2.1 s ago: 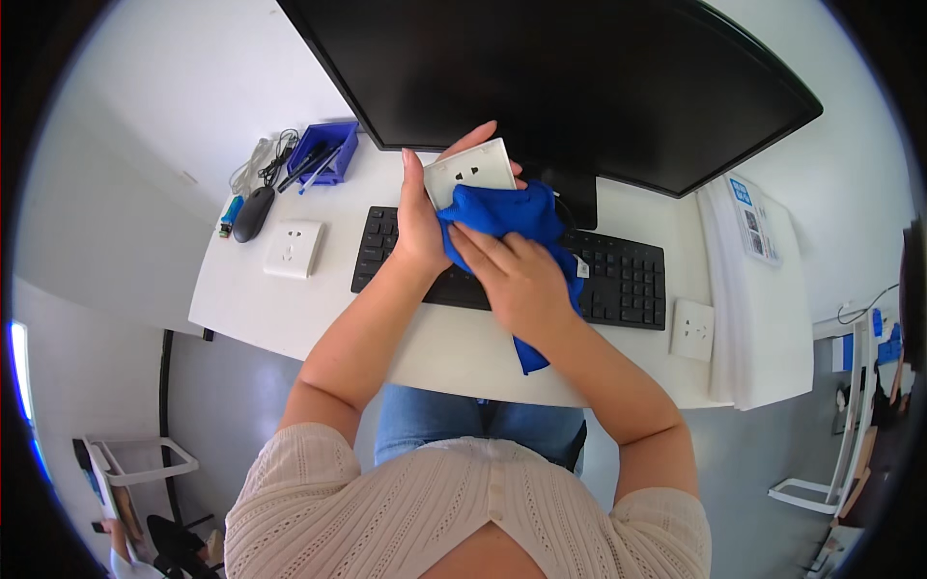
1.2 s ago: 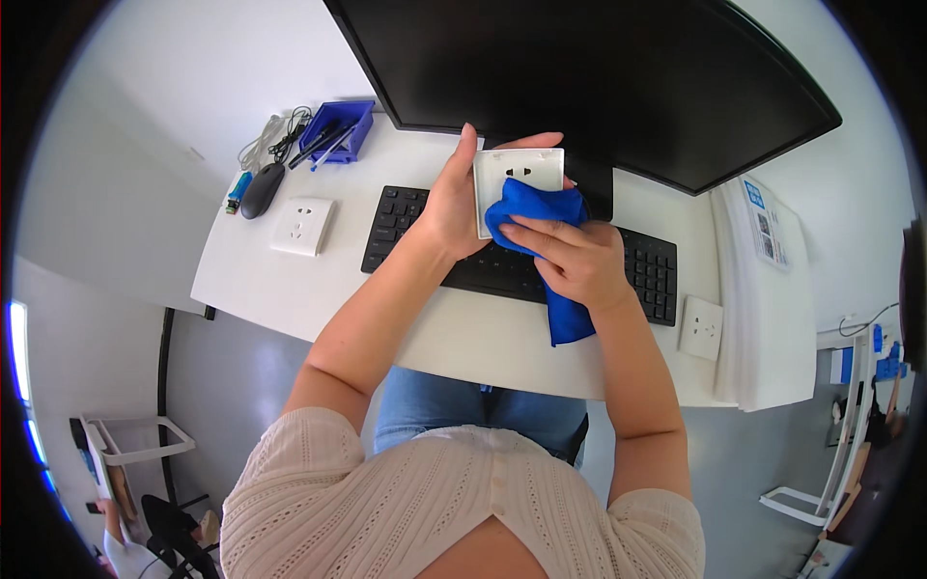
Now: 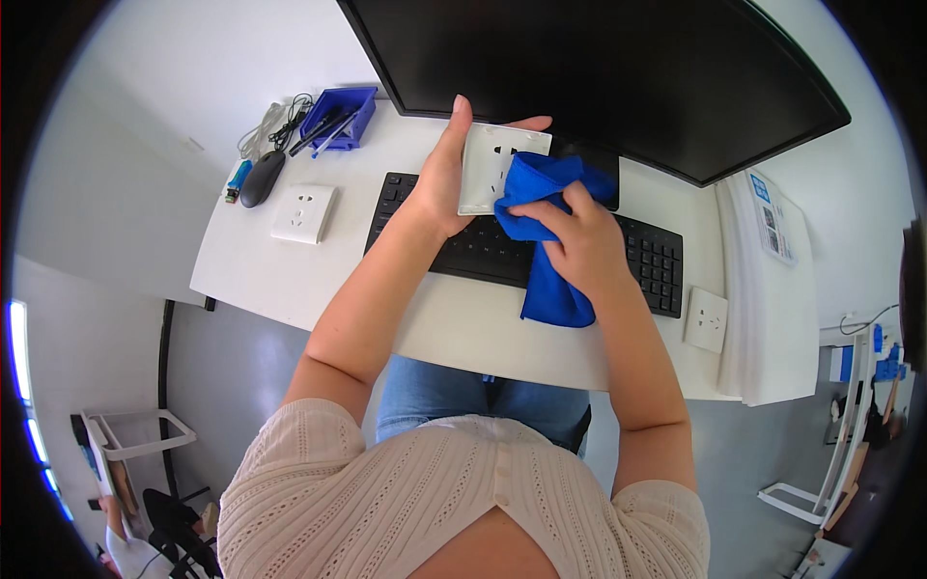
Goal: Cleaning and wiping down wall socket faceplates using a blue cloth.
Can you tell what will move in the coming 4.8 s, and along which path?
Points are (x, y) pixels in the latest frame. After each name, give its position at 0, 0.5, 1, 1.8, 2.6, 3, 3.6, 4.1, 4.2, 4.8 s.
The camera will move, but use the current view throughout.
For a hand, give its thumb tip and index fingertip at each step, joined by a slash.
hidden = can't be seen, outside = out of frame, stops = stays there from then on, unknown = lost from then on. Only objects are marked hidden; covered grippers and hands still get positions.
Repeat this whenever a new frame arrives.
white square socket faceplate: (503, 171) (511, 195) (521, 208) (527, 191) (526, 186) (492, 158) (503, 173) (508, 170) (504, 178) (517, 181)
blue cleaning cloth: (550, 210) (561, 204) (558, 211) (579, 210) (573, 212) (561, 217) (557, 191) (562, 193) (554, 188) (546, 198)
left hand: (455, 94)/(546, 122) (494, 122)/(550, 160) (495, 130)/(548, 163) (492, 123)/(544, 155) (488, 112)/(536, 143) (430, 98)/(520, 117) (452, 107)/(533, 127) (458, 108)/(528, 123) (462, 115)/(529, 131) (478, 114)/(545, 139)
right hand: (543, 234)/(516, 209) (524, 239)/(512, 192) (534, 235)/(509, 202) (569, 213)/(557, 169) (559, 213)/(558, 162) (538, 232)/(528, 197) (520, 231)/(513, 181) (538, 223)/(538, 177) (518, 237)/(512, 189) (517, 245)/(496, 219)

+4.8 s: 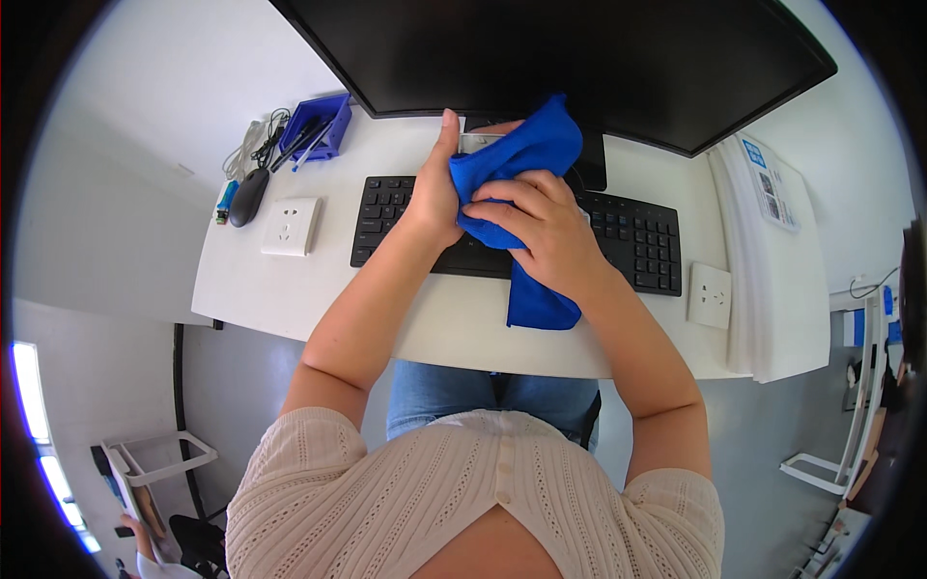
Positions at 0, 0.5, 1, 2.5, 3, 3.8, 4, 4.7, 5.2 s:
white square socket faceplate: (492, 171) (485, 171) (480, 167) (533, 160) (552, 193) hidden hidden (555, 183) (557, 193)
blue cleaning cloth: (524, 185) (525, 189) (525, 197) (584, 214) (570, 245) (538, 158) (561, 146) (612, 194) (525, 164)
left hand: (443, 108)/(518, 124) (429, 104)/(517, 118) (437, 99)/(515, 120) (510, 146)/(527, 137) (549, 212)/(565, 179) (466, 141)/(523, 134) (473, 138)/(538, 135) (534, 182)/(552, 157) (443, 131)/(510, 125)
right hand: (501, 236)/(474, 212) (498, 233)/(484, 219) (519, 219)/(502, 206) (635, 137)/(602, 137) (572, 158)/(571, 138) (477, 224)/(478, 160) (499, 196)/(501, 139) (657, 138)/(616, 142) (474, 227)/(478, 161)

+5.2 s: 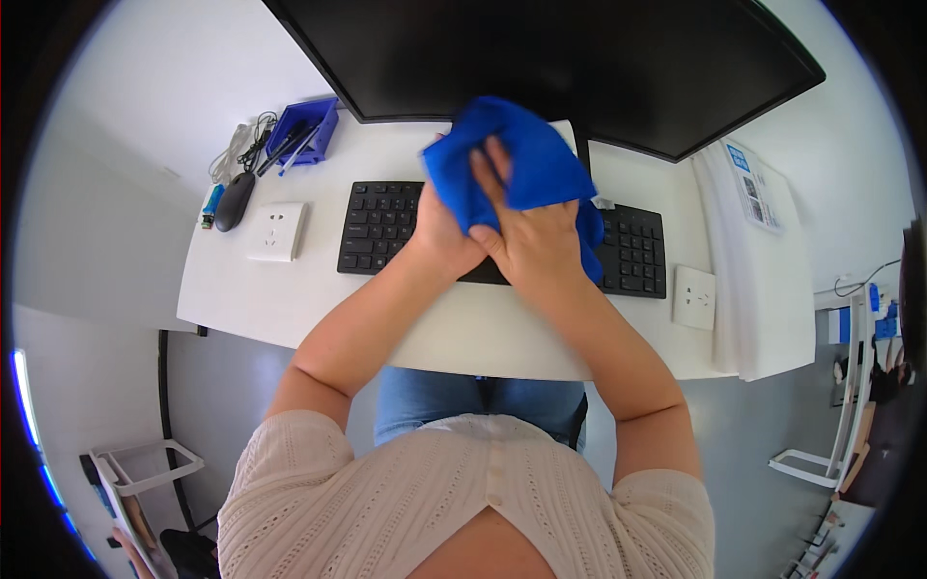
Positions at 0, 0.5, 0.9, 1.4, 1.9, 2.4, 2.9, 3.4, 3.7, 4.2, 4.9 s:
white square socket faceplate: (546, 199) (548, 210) (549, 219) (487, 125) (536, 160) (516, 146) (532, 164) (526, 156) (526, 148) (536, 160) (527, 157)
blue cleaning cloth: (514, 171) (539, 208) (597, 203) (517, 212) (547, 226) (527, 256) (559, 250) (531, 252) (619, 198) (548, 235) (589, 184)
left hand: (433, 137)/(500, 132) (554, 220)/(552, 187) (546, 226)/(557, 201) (473, 146)/(476, 117) (522, 182)/(539, 169) (496, 161)/(506, 142) (525, 182)/(538, 160) (514, 176)/(527, 163) (506, 158)/(516, 138) (525, 181)/(541, 170) (515, 163)/(527, 155)
right hand: (463, 233)/(468, 167) (561, 162)/(570, 158) (627, 137)/(601, 170) (529, 196)/(524, 156) (553, 182)/(550, 174) (509, 206)/(530, 151) (590, 162)/(557, 173) (546, 175)/(542, 171) (681, 155)/(624, 146) (543, 173)/(572, 151) (542, 185)/(560, 152)

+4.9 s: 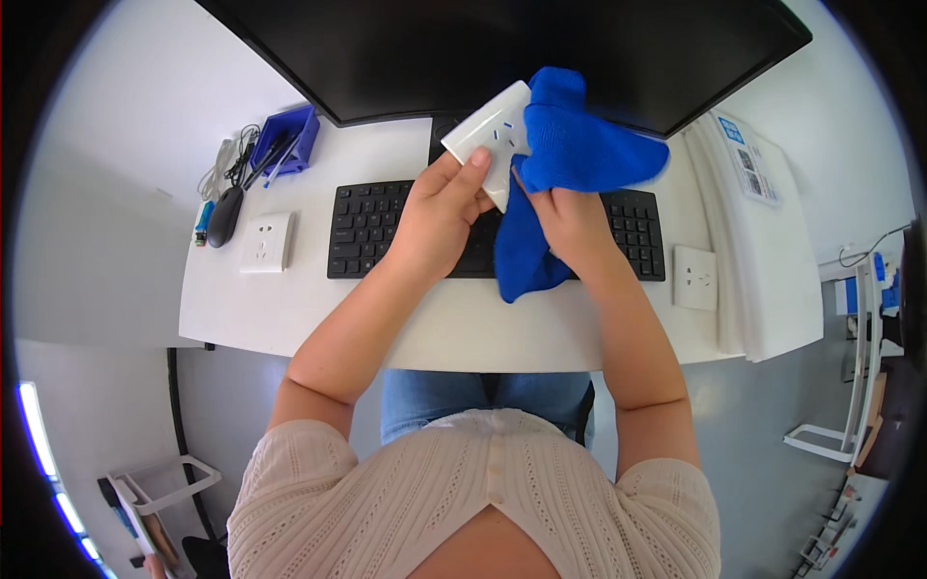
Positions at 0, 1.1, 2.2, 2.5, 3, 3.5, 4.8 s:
white square socket faceplate: (501, 145) (526, 154) (483, 169) (490, 179) (495, 188) (461, 161) (468, 160)
blue cleaning cloth: (569, 166) (538, 198) (561, 156) (524, 164) (532, 168) (528, 165) (507, 194)
left hand: (488, 152)/(503, 143) (506, 179)/(466, 109) (416, 121)/(496, 125) (448, 137)/(511, 143) (454, 143)/(514, 146) (392, 115)/(468, 106) (421, 112)/(499, 117)
right hand: (520, 172)/(537, 137) (546, 146)/(557, 132) (522, 182)/(524, 159) (480, 209)/(482, 169) (491, 208)/(491, 173) (525, 197)/(522, 186) (480, 219)/(462, 201)

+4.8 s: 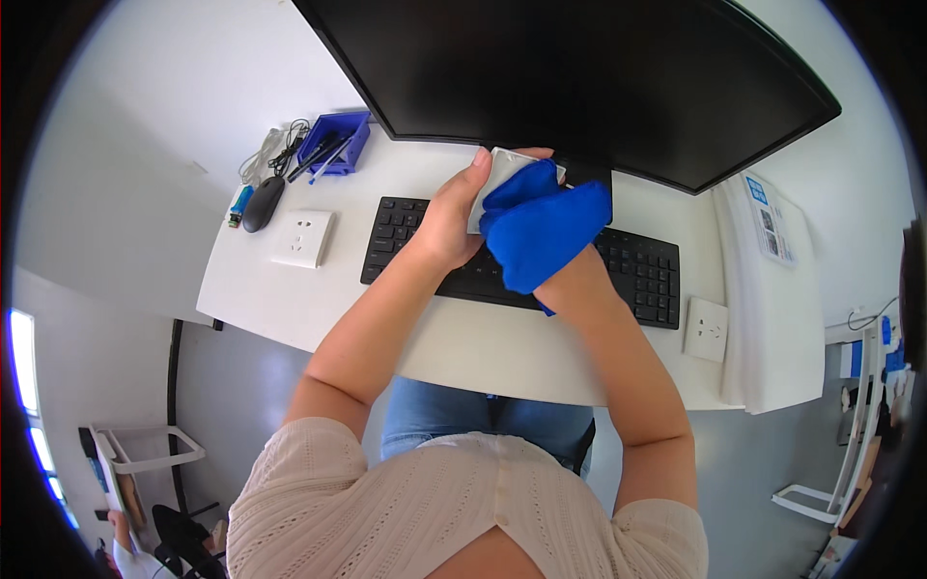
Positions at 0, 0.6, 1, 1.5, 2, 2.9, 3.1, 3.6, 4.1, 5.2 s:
white square socket faceplate: (514, 191) (502, 182) (510, 187) (491, 176) (520, 190) (555, 209) (564, 215) (584, 221) (544, 234) (563, 196)
blue cleaning cloth: (542, 227) (593, 215) (549, 187) (537, 204) (562, 214) (552, 189) (599, 197) (608, 250) (581, 218) (638, 264)
left hand: (479, 139)/(547, 154) (459, 124)/(533, 141) (477, 137)/(527, 152) (453, 134)/(511, 131) (487, 148)/(534, 159) (531, 200)/(534, 175) (547, 241)/(563, 212) (554, 243)/(568, 216) (543, 237)/(558, 210) (528, 198)/(543, 165)
right hand: (513, 248)/(499, 228) (587, 195)/(594, 184) (509, 244)/(519, 201) (525, 245)/(521, 210) (541, 218)/(555, 181) (513, 245)/(534, 207) (541, 222)/(570, 186) (651, 166)/(621, 182) (567, 225)/(574, 188) (586, 221)/(595, 171)

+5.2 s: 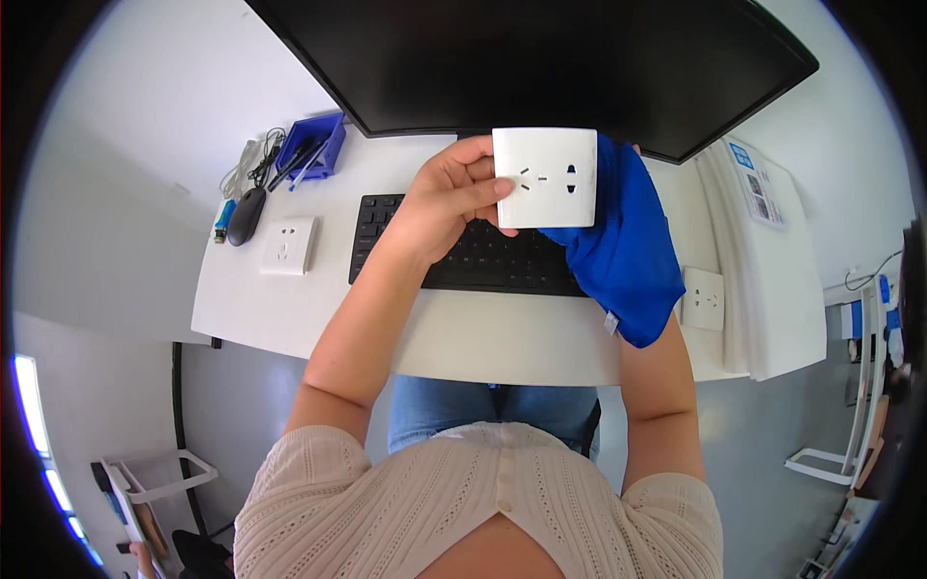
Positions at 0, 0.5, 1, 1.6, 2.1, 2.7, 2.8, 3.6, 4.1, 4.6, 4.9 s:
white square socket faceplate: (545, 178) (533, 165) (531, 166) (336, 197) (287, 235) (289, 231) (288, 231) (288, 226) (288, 236) (289, 250) (289, 250)
blue cleaning cloth: (627, 239) (574, 238) (569, 228) (589, 216) (583, 218) (578, 223) (578, 223) (572, 224) (713, 239) (691, 291) (690, 288)
left hand: (510, 183)/(522, 149) (502, 172)/(506, 135) (536, 215)/(533, 127) (384, 209)/(312, 174) (315, 240)/(252, 227) (315, 237)/(261, 220) (317, 237)/(262, 219) (316, 231)/(263, 216) (341, 223)/(314, 188) (435, 273)/(439, 240) (445, 278)/(451, 249)
right hand: (569, 200)/(575, 149) (589, 172)/(579, 154) (575, 163)/(575, 152) (617, 140)/(609, 146) (602, 145)/(597, 155) (599, 146)/(591, 164) (599, 147)/(590, 163) (590, 148)/(584, 168) (767, 170)/(757, 164) (667, 306)/(694, 264) (664, 299)/(691, 262)

